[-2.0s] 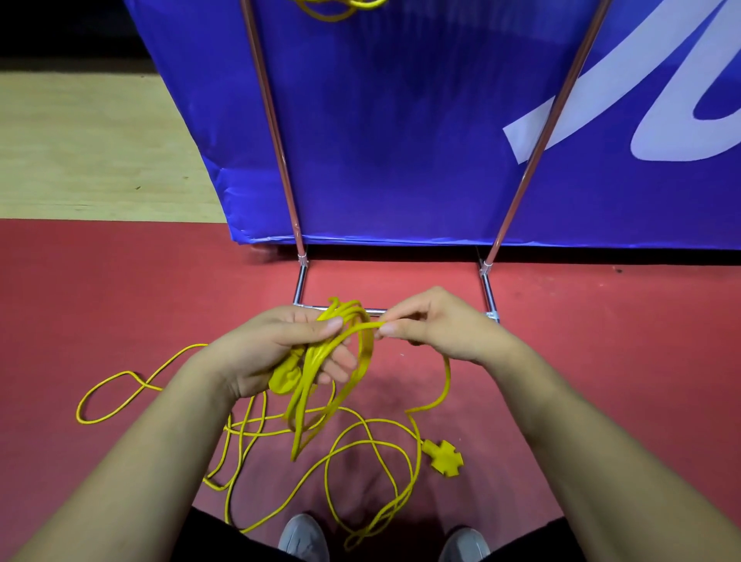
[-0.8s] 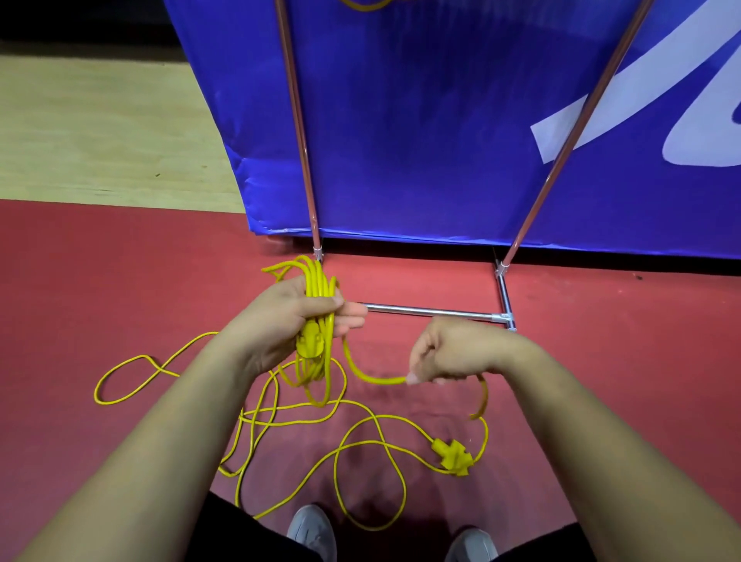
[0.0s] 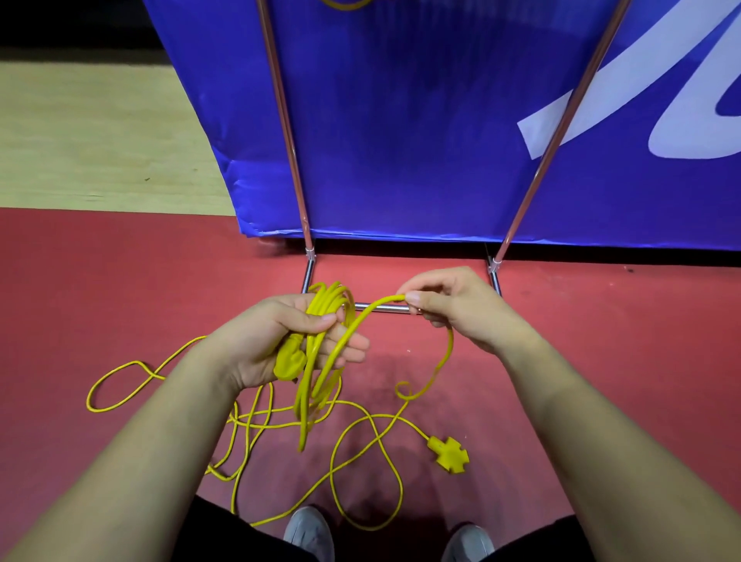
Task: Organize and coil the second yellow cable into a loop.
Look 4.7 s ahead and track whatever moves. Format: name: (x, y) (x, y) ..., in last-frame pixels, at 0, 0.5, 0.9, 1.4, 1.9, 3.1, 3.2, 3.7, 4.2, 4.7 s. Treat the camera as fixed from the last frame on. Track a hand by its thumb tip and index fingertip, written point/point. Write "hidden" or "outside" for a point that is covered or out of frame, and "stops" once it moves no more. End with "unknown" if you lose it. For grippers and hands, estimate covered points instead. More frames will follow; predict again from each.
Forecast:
long yellow extension cable: (315, 342) (298, 341) (313, 346) (326, 352) (311, 345) (284, 307) (282, 309) (312, 336) (315, 345) (287, 340)
left hand: (348, 332)/(349, 325) (325, 319)/(329, 306) (335, 346)/(358, 326) (367, 341)/(369, 345) (343, 330)/(354, 323) (289, 254)/(299, 264) (303, 268)/(303, 274) (346, 302)/(346, 299) (339, 315)/(353, 317) (321, 308)/(325, 311)
right hand: (407, 298)/(398, 300) (403, 339)/(408, 340) (412, 291)/(406, 295) (354, 342)/(364, 334) (416, 309)/(412, 313) (412, 336)/(426, 343) (406, 368)/(420, 371) (408, 331)/(410, 333) (384, 303)/(389, 309) (415, 323)/(417, 326)

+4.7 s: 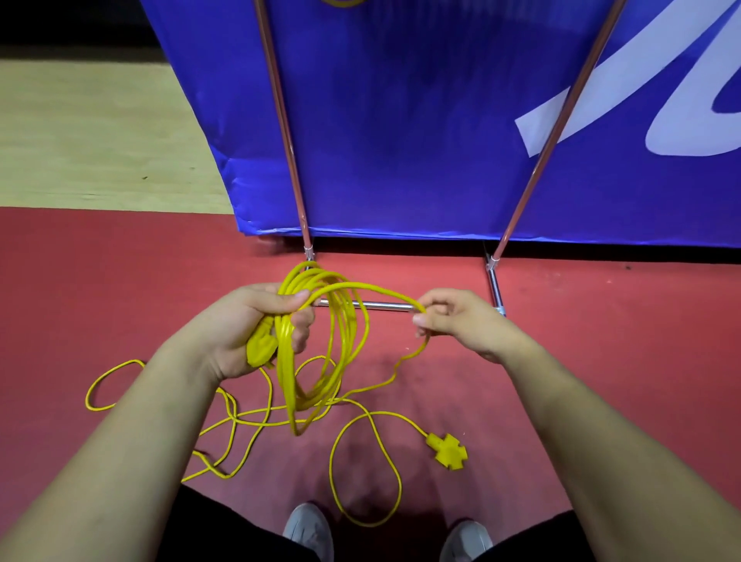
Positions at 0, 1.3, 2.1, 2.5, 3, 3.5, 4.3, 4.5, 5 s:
long yellow extension cable: (285, 336) (279, 311) (312, 341) (303, 343) (318, 356) (291, 334) (304, 333) (283, 340) (268, 311)
left hand: (318, 304)/(323, 307) (289, 269)/(297, 276) (348, 313)/(348, 318) (329, 309)/(339, 322) (351, 328)/(358, 347) (315, 312)/(335, 315) (326, 301)/(332, 306) (296, 265)/(306, 281) (287, 267)/(292, 277)
right hand: (412, 320)/(415, 323) (423, 339)/(434, 338) (390, 303)/(391, 299) (404, 284)/(404, 287) (355, 325)/(360, 325) (411, 288)/(411, 297) (406, 307)/(413, 313) (423, 314)/(429, 320) (413, 304)/(420, 314)

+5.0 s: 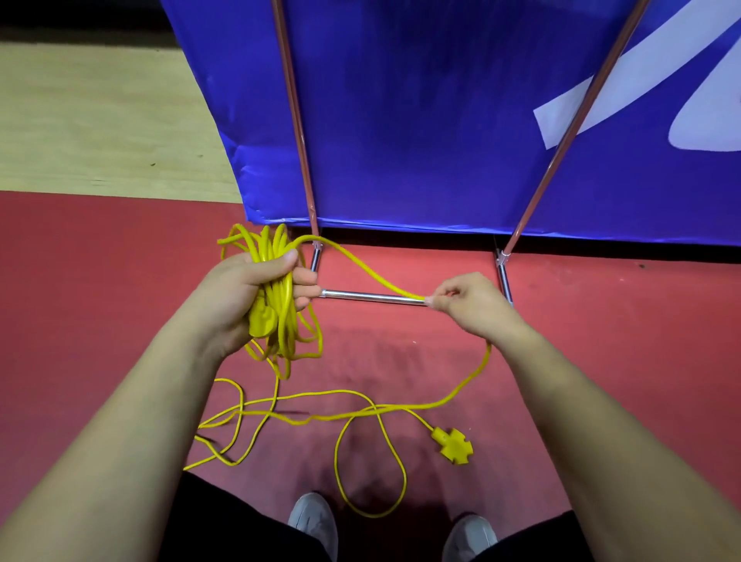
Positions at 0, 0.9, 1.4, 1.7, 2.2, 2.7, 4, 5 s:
long yellow extension cable: (280, 301) (309, 333) (328, 341) (310, 324) (315, 330) (314, 333) (330, 346) (295, 321)
left hand: (301, 257)/(306, 267) (344, 313)/(358, 308) (364, 335)/(374, 336) (342, 286)/(340, 281) (344, 312)/(365, 305) (354, 308)/(356, 310) (366, 330)/(366, 329) (320, 276)/(320, 273)
right hand: (427, 298)/(433, 309) (413, 285)/(413, 289) (370, 311)/(376, 314) (397, 323)/(414, 327) (409, 270)/(406, 279) (390, 313)/(398, 305) (378, 323)/(380, 326) (401, 332)/(417, 339)

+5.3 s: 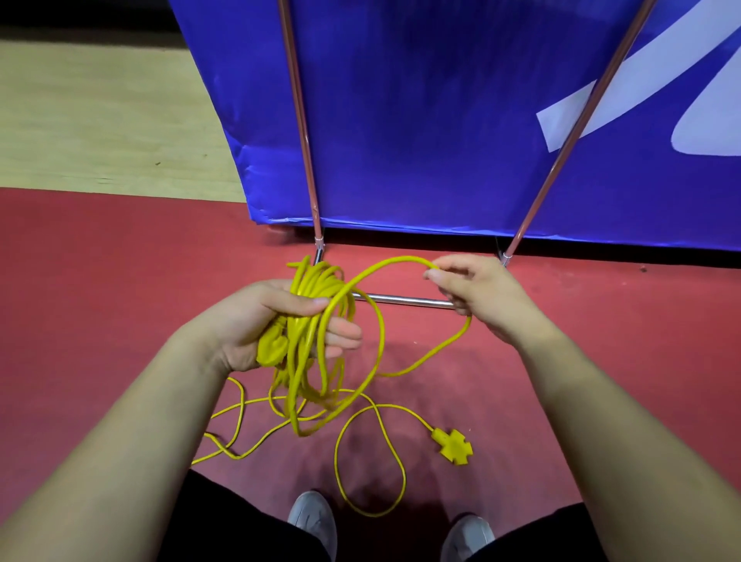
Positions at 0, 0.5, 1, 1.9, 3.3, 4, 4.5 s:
long yellow extension cable: (302, 333) (327, 339) (322, 350) (271, 307) (329, 332) (303, 323) (329, 337)
left hand: (335, 322)/(349, 313) (362, 306)/(363, 333) (365, 316)/(360, 340) (259, 231)/(271, 237) (365, 310)/(369, 306) (332, 290)/(342, 290) (360, 300)/(367, 324)
right hand: (427, 275)/(426, 279) (371, 312)/(381, 315) (407, 296)/(401, 302) (435, 328)/(444, 325) (363, 294)/(367, 302) (422, 258)/(412, 272) (366, 293)/(371, 297)

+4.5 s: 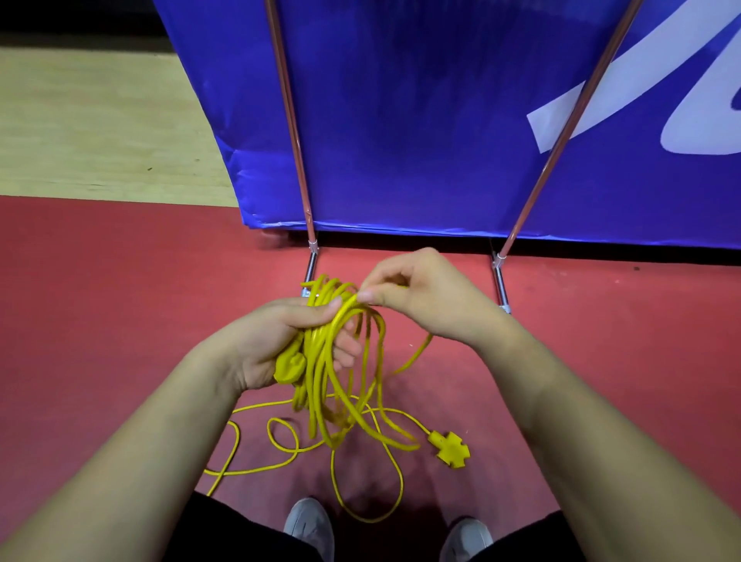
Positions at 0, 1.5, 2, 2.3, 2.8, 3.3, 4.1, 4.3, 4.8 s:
long yellow extension cable: (320, 344) (300, 353) (329, 321) (332, 311) (354, 289) (359, 295) (359, 285) (352, 276) (267, 315)
left hand: (350, 306)/(358, 330) (327, 335)/(298, 333) (323, 365)/(316, 353) (324, 350)/(326, 340) (317, 314)/(333, 290) (338, 328)/(332, 330) (339, 333)/(326, 346) (331, 296)/(307, 313) (290, 270)/(294, 283)
right hand: (356, 299)/(362, 303) (354, 317)/(376, 255) (329, 347)/(343, 236) (353, 338)/(352, 322) (414, 308)/(421, 308) (419, 310)/(417, 302) (432, 306)/(432, 299) (409, 307)/(417, 299) (434, 273)/(433, 288)

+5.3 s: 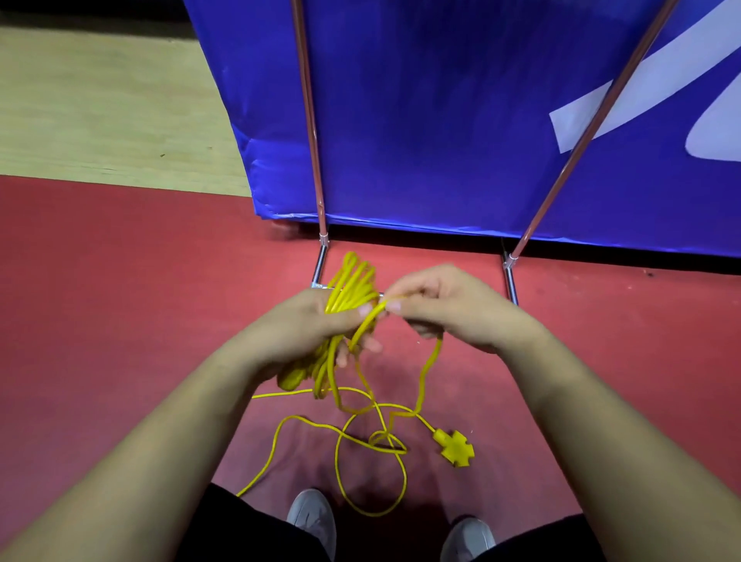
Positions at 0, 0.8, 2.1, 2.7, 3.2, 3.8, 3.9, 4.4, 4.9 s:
long yellow extension cable: (333, 336) (337, 335) (316, 338) (305, 332) (330, 353) (306, 338) (305, 355) (276, 296) (313, 324)
left hand: (375, 311)/(372, 336) (372, 313)/(377, 328) (359, 295)/(350, 307) (326, 287)/(339, 311) (376, 318)/(377, 328) (341, 300)/(352, 300) (352, 306)/(353, 312) (297, 254)/(303, 247) (344, 297)/(346, 311)
right hand: (386, 310)/(380, 316) (382, 290)/(382, 298) (382, 324)/(400, 326) (421, 299)/(413, 304) (382, 310)/(392, 303) (432, 289)/(432, 307) (434, 281)/(437, 302) (442, 307)/(444, 317) (388, 365)/(390, 374)

